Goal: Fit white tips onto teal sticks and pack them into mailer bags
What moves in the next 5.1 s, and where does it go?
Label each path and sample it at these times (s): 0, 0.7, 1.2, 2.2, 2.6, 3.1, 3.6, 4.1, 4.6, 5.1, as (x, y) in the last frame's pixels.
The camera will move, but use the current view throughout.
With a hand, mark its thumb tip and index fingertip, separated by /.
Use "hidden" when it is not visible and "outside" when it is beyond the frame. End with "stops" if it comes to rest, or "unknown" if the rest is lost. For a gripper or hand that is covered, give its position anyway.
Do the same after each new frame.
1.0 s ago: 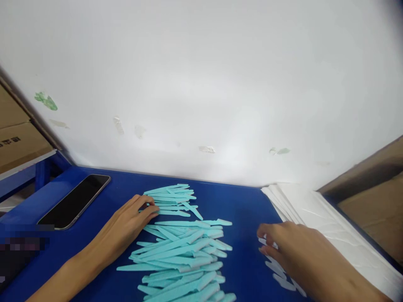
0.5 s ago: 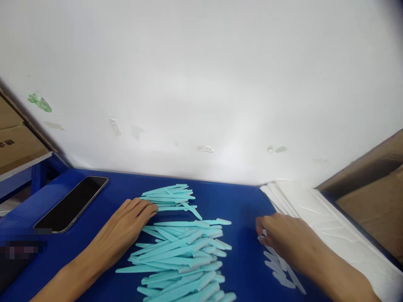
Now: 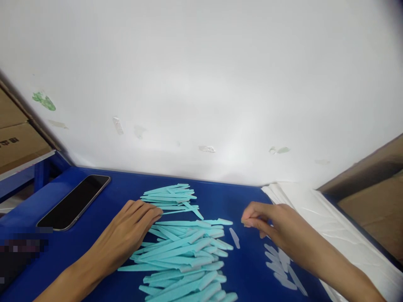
teal stick: (171, 212) (174, 215) (175, 217) (187, 239) (186, 245) hidden hidden hidden hidden hidden
translucent white tip: (235, 238) (235, 238) (240, 238) (210, 241) (202, 246) hidden hidden hidden hidden hidden
teal stick: (192, 208) (192, 208) (192, 208) (192, 208) (192, 208) (192, 208) (192, 208) (196, 205) (199, 206) (202, 212)
left hand: (153, 217)/(161, 215) (154, 219)/(163, 217) (148, 223)/(166, 217) (161, 247)/(172, 234) (164, 244)/(181, 237) (165, 237)/(179, 227) (161, 223)/(171, 214) stops
right hand: (250, 217)/(249, 228) (243, 230)/(244, 237) (242, 230)/(237, 236) (215, 243)/(215, 250) (206, 249)/(203, 251) (229, 217)/(218, 211) (204, 247)/(194, 218) (215, 226)/(208, 217) (223, 219)/(213, 215) (230, 218)/(216, 219)

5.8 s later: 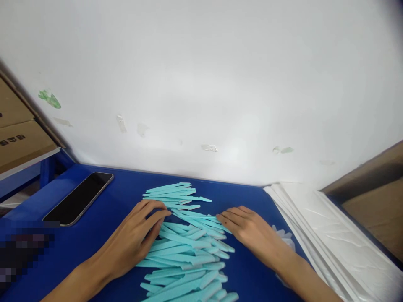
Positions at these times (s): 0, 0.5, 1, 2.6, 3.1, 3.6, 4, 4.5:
teal stick: (201, 216) (193, 217) (191, 220) (186, 235) (197, 263) hidden hidden hidden
left hand: (162, 221)/(174, 213) (163, 223)/(175, 211) (167, 229)/(181, 215) (159, 243)/(178, 237) (165, 270)/(190, 261) (170, 249)/(185, 231) (157, 207)/(163, 202) (159, 208)/(162, 206)
right hand: (231, 222)/(217, 220) (225, 221)/(212, 219) (225, 227)/(208, 222) (256, 246)/(243, 236) unknown

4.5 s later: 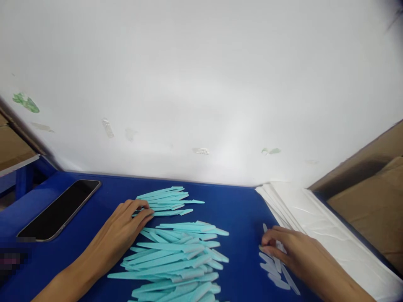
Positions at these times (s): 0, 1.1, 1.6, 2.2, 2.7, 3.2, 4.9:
teal stick: hidden (191, 248) (193, 272) hidden hidden hidden hidden
translucent white tip: (264, 249) (222, 250) hidden hidden hidden hidden hidden
teal stick: (168, 213) (168, 213) (168, 213) (168, 214) (168, 212) (169, 213) (190, 261)
translucent white tip: hidden hidden hidden hidden (270, 261) (249, 253) (213, 263)
left hand: (150, 215)/(153, 213) (142, 259)/(172, 250) (166, 294)/(182, 271) (148, 217)/(156, 213) (136, 218)/(152, 214) (133, 220)/(152, 215) (153, 259)/(177, 258)
right hand: (265, 243)/(264, 247) (236, 267)/(224, 253) unknown

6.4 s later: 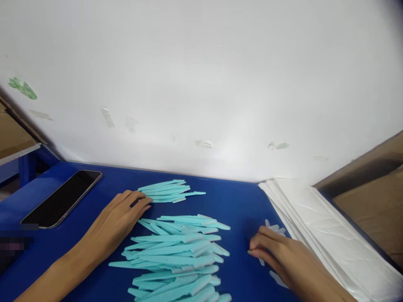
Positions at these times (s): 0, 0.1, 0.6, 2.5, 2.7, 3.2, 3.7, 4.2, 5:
teal stick: (162, 200) (162, 201) (163, 202) (195, 257) hidden hidden hidden hidden hidden
translucent white tip: (252, 252) (250, 248) (256, 233) (220, 262) hidden hidden hidden hidden hidden
translucent white tip: hidden hidden (249, 231) (250, 229) (250, 229) (250, 229) (248, 242) (244, 248) (239, 246)
teal stick: (184, 194) (184, 194) (184, 194) (184, 194) (184, 194) (184, 194) (184, 194) (183, 196) (176, 203)
left hand: (146, 205)/(151, 201) (146, 206)/(151, 202) (141, 207)/(151, 204) (154, 255)/(177, 253) (153, 246)/(176, 247) (156, 245)/(171, 248) (151, 206)/(161, 196) (157, 203)/(161, 202) (158, 209)/(155, 205)
right hand: (252, 244)/(254, 253) (253, 242)/(252, 248) (257, 230)/(253, 224) (226, 268)/(223, 267) (227, 263)/(223, 249) (255, 224)/(253, 219) (247, 236)/(243, 229) (242, 241)/(237, 237) (242, 240)/(243, 247)

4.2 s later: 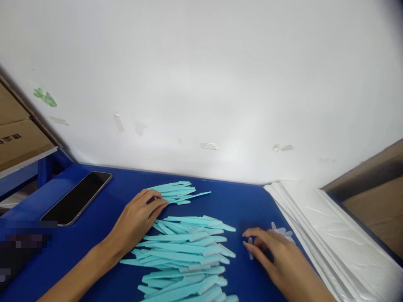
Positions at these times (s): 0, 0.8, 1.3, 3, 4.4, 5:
translucent white tip: (251, 248) (245, 245) (245, 229) hidden hidden hidden
teal stick: (188, 197) (183, 203) (187, 209) (200, 244) hidden hidden
teal stick: hidden hidden hidden (170, 199) (173, 198) (183, 215)
translucent white tip: hidden hidden hidden hidden (252, 234) (217, 218)
left hand: (164, 203)/(168, 203) (166, 209)/(162, 205) (158, 215)/(167, 209) (168, 239)/(181, 241) (160, 198)/(166, 201) (153, 218)/(170, 213)
right hand: (248, 243)/(242, 238) (248, 242)/(249, 249) (255, 240)/(242, 230) unknown

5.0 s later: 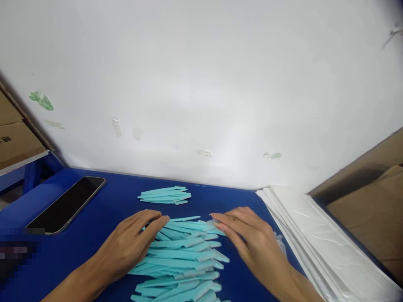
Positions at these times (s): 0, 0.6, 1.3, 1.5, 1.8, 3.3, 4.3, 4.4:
teal stick: (179, 220) (183, 224) (181, 241) (183, 242) hidden hidden hidden hidden
translucent white tip: (213, 222) (202, 225) (192, 241) (192, 241) hidden hidden hidden hidden
teal stick: hidden hidden hidden hidden (164, 202) (166, 202) (187, 219) (188, 220)
translucent white tip: hidden hidden hidden hidden (264, 232) (267, 235) (220, 218) (218, 220)
left hand: (149, 224)/(166, 218) (153, 233)/(167, 227) (157, 246)/(173, 240) (160, 246)/(177, 243) (168, 247)/(181, 250) (153, 207)/(157, 203) (151, 221)/(165, 217) (151, 222)/(164, 217)
right hand: (222, 225)/(212, 218) (214, 227)/(204, 221) (204, 242)/(196, 240) (203, 245)/(199, 244) (205, 250)/(203, 253) (280, 237)/(274, 236) (233, 223)/(217, 220) (231, 225)/(216, 222)

